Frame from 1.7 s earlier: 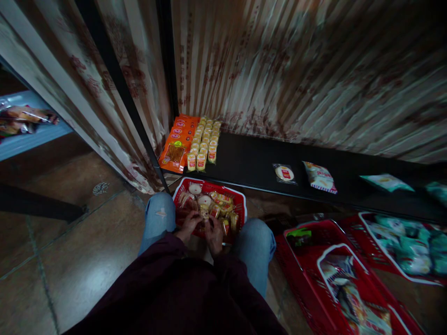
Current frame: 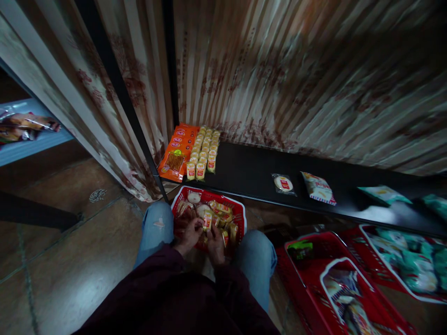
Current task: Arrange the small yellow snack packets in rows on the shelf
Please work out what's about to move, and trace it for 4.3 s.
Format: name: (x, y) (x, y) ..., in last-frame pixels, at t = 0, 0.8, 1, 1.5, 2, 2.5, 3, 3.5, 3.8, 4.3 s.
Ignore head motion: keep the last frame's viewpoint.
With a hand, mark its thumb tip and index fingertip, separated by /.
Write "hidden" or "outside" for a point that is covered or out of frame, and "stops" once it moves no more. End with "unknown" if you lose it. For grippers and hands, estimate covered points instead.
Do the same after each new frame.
small yellow snack packet with red label: (207, 221) (216, 191) (216, 186) (215, 179) (214, 173) (213, 170) (212, 169) (212, 168) (213, 167) (213, 161)
left hand: (202, 231)/(203, 225) (209, 205)/(212, 196) (209, 200)/(214, 189) (209, 193)/(212, 181) (209, 186)/(211, 175) (210, 183)/(211, 173) (209, 185)/(214, 176) (207, 187)/(213, 177) (201, 180)/(201, 167) (203, 175)/(203, 162)
right hand: (209, 229)/(207, 223) (217, 201)/(217, 195) (217, 195)/(216, 190) (217, 188)/(217, 182) (216, 181)/(215, 175) (215, 178)/(215, 173) (215, 177)/(215, 172) (217, 175)/(220, 169) (216, 170)/(225, 162) (213, 164)/(222, 157)

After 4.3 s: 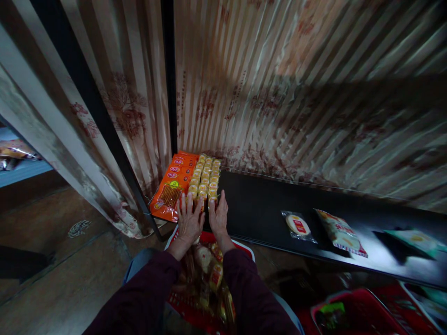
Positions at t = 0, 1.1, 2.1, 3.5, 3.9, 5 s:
small yellow snack packet with red label: (212, 196) (211, 201) (211, 201) (211, 206) stops
left hand: (201, 213)/(201, 198) (203, 213)/(201, 196) (203, 210)/(200, 193) (208, 245)/(210, 251) (206, 281)/(214, 276) (218, 259)/(219, 254)
right hand: (213, 201)/(222, 191) (212, 201)/(220, 194) (211, 201)/(219, 194) (223, 224)/(226, 212) (222, 259)/(224, 245) (226, 264)/(224, 254)

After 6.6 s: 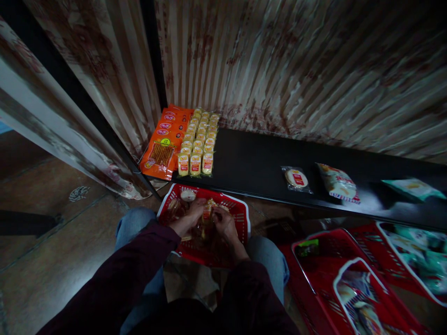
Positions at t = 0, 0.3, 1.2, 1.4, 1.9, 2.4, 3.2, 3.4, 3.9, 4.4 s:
left hand: (211, 207)/(211, 203) (210, 207)/(211, 204) (207, 205)/(208, 199) (208, 211)/(208, 201) (207, 211)/(206, 200) (206, 211)/(205, 198) (207, 218)/(210, 212) (209, 215)/(210, 212) (206, 210)/(206, 208) (206, 210)/(207, 208)
right hand: (215, 215)/(212, 210) (215, 212)/(212, 209) (213, 211)/(210, 207) (209, 220)/(209, 209) (206, 220)/(206, 208) (200, 223)/(206, 209) (207, 222)/(216, 212) (209, 222)/(217, 211) (206, 223)/(210, 212) (205, 222)/(208, 214)

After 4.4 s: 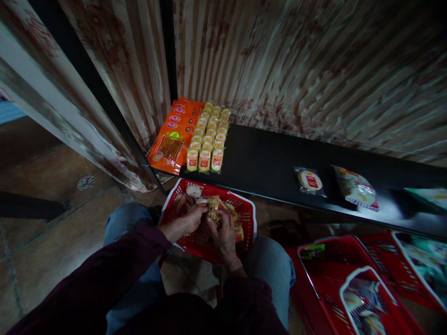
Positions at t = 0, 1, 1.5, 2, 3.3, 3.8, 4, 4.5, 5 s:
small yellow snack packet with red label: (214, 211) (213, 212) (214, 212) (214, 213) (210, 217) (212, 218) (215, 216) (220, 190) (220, 171)
left hand: (213, 207)/(214, 205) (218, 212)/(212, 210) (216, 213)/(214, 212) (211, 209)/(211, 207) (210, 205)/(213, 205) (211, 213)/(212, 211) (211, 218)/(212, 211) (211, 202)/(215, 194) (211, 188)/(217, 175)
right hand: (211, 219)/(215, 212) (221, 217)/(216, 213) (213, 218)/(212, 215) (215, 218)/(214, 211) (210, 222)/(210, 212) (214, 224)/(213, 214) (215, 223)/(214, 212) (221, 198)/(221, 188) (222, 177)/(222, 170)

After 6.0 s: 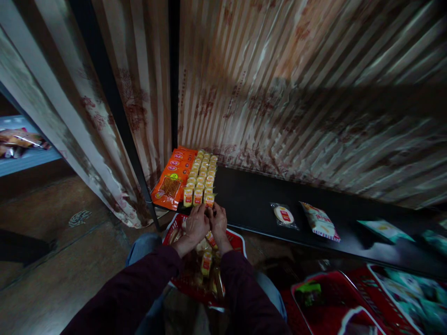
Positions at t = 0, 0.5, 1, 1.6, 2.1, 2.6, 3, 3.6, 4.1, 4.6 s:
right hand: (210, 208)/(210, 203) (210, 208)/(211, 202) (209, 208)/(210, 202) (211, 209)/(212, 203) (213, 209)/(213, 204) (222, 194)/(219, 189) (218, 194)/(215, 188) (215, 194)/(216, 189) (219, 197)/(218, 194) (215, 204)/(213, 198)

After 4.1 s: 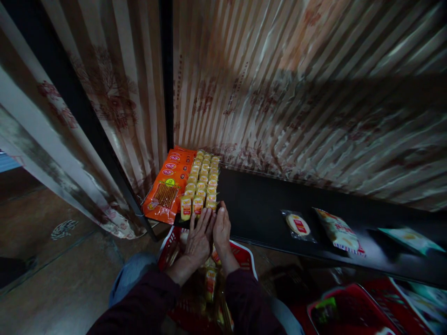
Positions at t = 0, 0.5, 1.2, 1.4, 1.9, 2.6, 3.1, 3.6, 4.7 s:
small yellow snack packet with red label: (211, 203) (210, 204) (211, 203) (211, 202) (211, 202) (209, 212) (208, 211) stops
left hand: (213, 233)/(217, 216) (214, 233)/(219, 218) (212, 229)/(219, 216) (211, 228)/(218, 215) (211, 228)/(217, 214) (195, 220)/(189, 203) (197, 216)/(195, 200) (198, 220)/(199, 203) (199, 219)/(199, 202)
right hand: (224, 209)/(221, 202) (219, 218)/(216, 208) (216, 216)/(218, 207) (216, 215)/(217, 207) (217, 211)/(219, 204) (220, 211)/(220, 202) (217, 209)/(218, 201) (208, 219)/(217, 208) (209, 215)/(216, 203)

